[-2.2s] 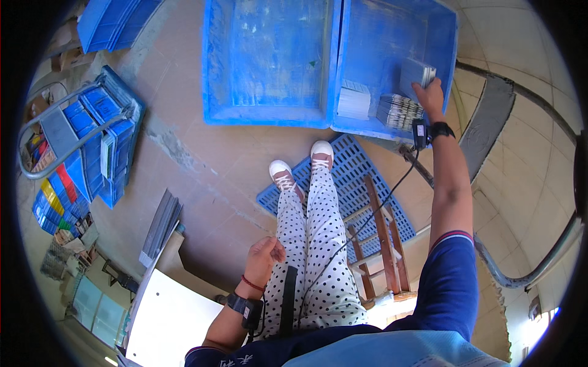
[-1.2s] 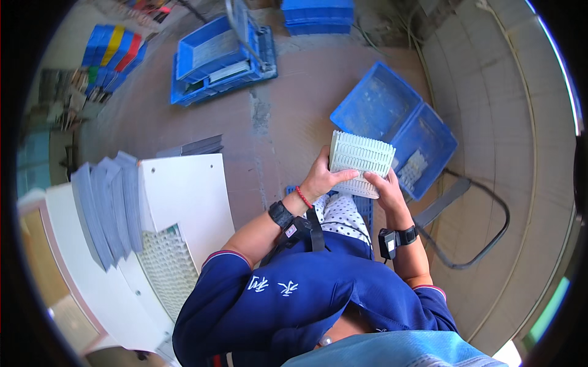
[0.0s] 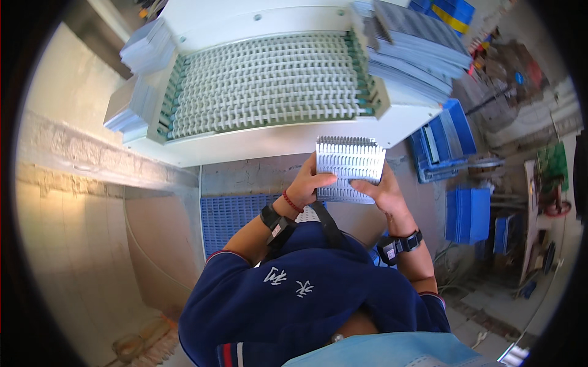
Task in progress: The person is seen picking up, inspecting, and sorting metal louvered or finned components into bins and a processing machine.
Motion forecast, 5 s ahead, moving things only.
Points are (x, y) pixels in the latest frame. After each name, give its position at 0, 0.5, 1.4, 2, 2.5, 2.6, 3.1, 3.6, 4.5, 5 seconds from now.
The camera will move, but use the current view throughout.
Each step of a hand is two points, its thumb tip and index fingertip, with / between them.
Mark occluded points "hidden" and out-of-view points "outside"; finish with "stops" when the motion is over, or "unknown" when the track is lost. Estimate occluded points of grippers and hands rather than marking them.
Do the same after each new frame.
thick stack of slotted metal plates: (349, 170) (292, 123) (288, 119) (280, 114) (283, 107) (284, 106) (330, 104) (337, 110) (319, 108) (318, 109)
thin stack of slotted metal plates: hidden hidden hidden hidden (262, 98) (260, 97) (269, 95) (274, 94) (273, 113) (276, 113)
left hand: (334, 179)/(341, 153) (286, 143)/(276, 115) (276, 124)/(281, 112) (247, 112)/(276, 104) (258, 108)/(268, 104) (257, 106)/(266, 102) (254, 97)/(261, 92) (262, 96)/(270, 90) (269, 117)/(279, 108) (275, 116)/(284, 101)
right hand: (355, 183)/(362, 153) (302, 136)/(309, 100) (297, 111)/(296, 92) (288, 102)/(290, 87) (293, 98)/(292, 84) (292, 98)/(294, 84) (343, 96)/(336, 94) (356, 103)/(346, 100) (333, 104)/(323, 102) (333, 105)/(322, 103)

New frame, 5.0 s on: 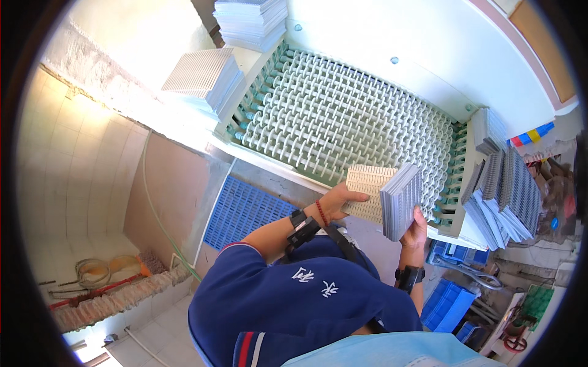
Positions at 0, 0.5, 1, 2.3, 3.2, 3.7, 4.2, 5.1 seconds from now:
thick stack of slotted metal plates: (401, 200) (412, 201) (417, 204) (454, 281) (488, 297) (483, 295) (507, 292) (491, 137)
thin stack of slotted metal plates: (367, 191) (359, 174) (364, 172) (433, 112) (517, 159) (529, 197) stops
left hand: (367, 198)/(380, 180) (358, 183)/(360, 162) (362, 177)/(362, 162) (424, 118)/(427, 93) (494, 148)/(513, 140) (519, 196)/(526, 192) (500, 256)/(473, 270) (467, 110)/(472, 115)
right hand: (417, 208)/(407, 194) (429, 211)/(418, 193) (431, 213)/(426, 201) (458, 294)/(460, 279) (486, 312)/(490, 299) (480, 310)/(484, 300) (498, 313)/(509, 303) (479, 273)/(486, 273)

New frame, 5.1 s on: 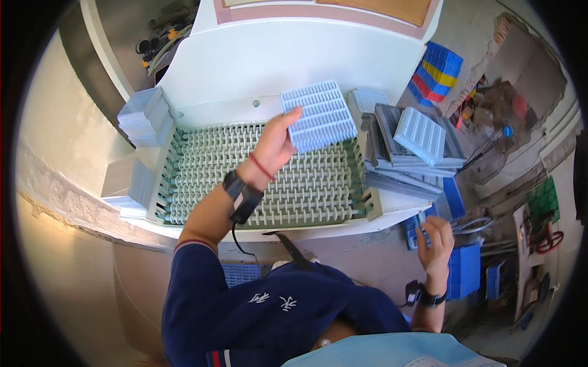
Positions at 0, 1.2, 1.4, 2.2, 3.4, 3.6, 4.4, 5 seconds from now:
thick stack of slotted metal plates: (318, 116) (369, 89) (375, 90) (392, 93) stops
thin stack of slotted metal plates: (420, 135) (420, 135) (420, 135) (420, 135) (427, 143) (432, 146) (409, 152) (404, 154)
left hand: (299, 109)/(313, 109) (367, 85)/(370, 89) (373, 84)/(376, 90) (366, 99)/(362, 102) (381, 178)/(384, 159) (371, 190)/(374, 177) (397, 163)/(400, 169) (393, 159)/(396, 165)
right hand: (420, 231)/(425, 226) (427, 264)/(430, 262) (426, 263)/(429, 261) (448, 224)/(443, 224) (438, 157)/(428, 168) (445, 158)/(437, 171) (416, 169)/(400, 185) (406, 192)/(409, 214)

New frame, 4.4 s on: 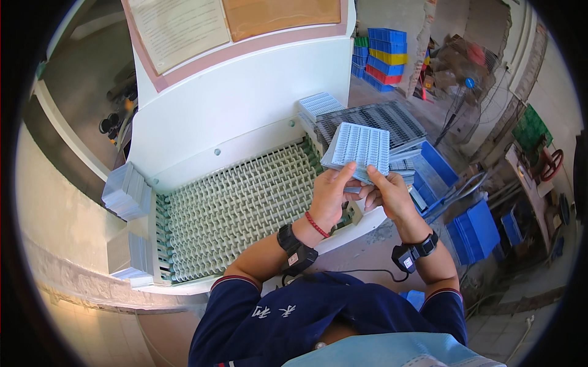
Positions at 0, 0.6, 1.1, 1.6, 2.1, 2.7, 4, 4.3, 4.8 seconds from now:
thin stack of slotted metal plates: (358, 151) (353, 155) (363, 128) (370, 116) (371, 114) (316, 88) hidden hidden hidden
left hand: (351, 165)/(359, 169) (346, 163)/(354, 167) (347, 144)/(346, 142) (355, 122)/(343, 94) (357, 120)/(356, 103) (305, 89)/(308, 89) (261, 193)/(265, 209) (312, 215)/(312, 228) (359, 233)/(358, 242)
right hand: (374, 164)/(365, 184) (368, 190)/(382, 209) (404, 131)/(389, 127) (382, 129)/(386, 105) (369, 126)/(376, 102) (394, 124)/(398, 115) (485, 315)/(484, 316) (465, 365)/(462, 365) (456, 347)/(452, 348)

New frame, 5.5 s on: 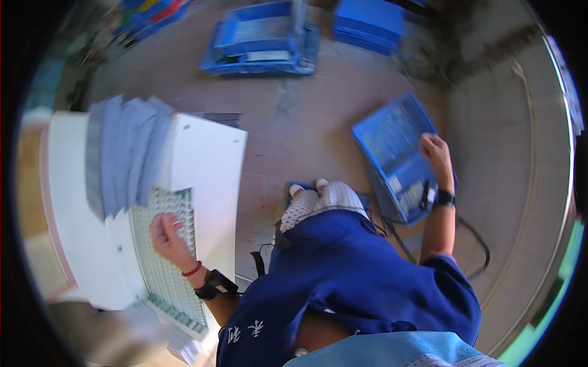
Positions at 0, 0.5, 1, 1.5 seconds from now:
left hand: (164, 218)/(164, 213) (154, 171)/(149, 168) (168, 169)/(163, 165) (171, 172)/(165, 170)
right hand: (425, 137)/(422, 140) (460, 183)/(457, 183) (456, 190)/(453, 187) (401, 102)/(399, 105)

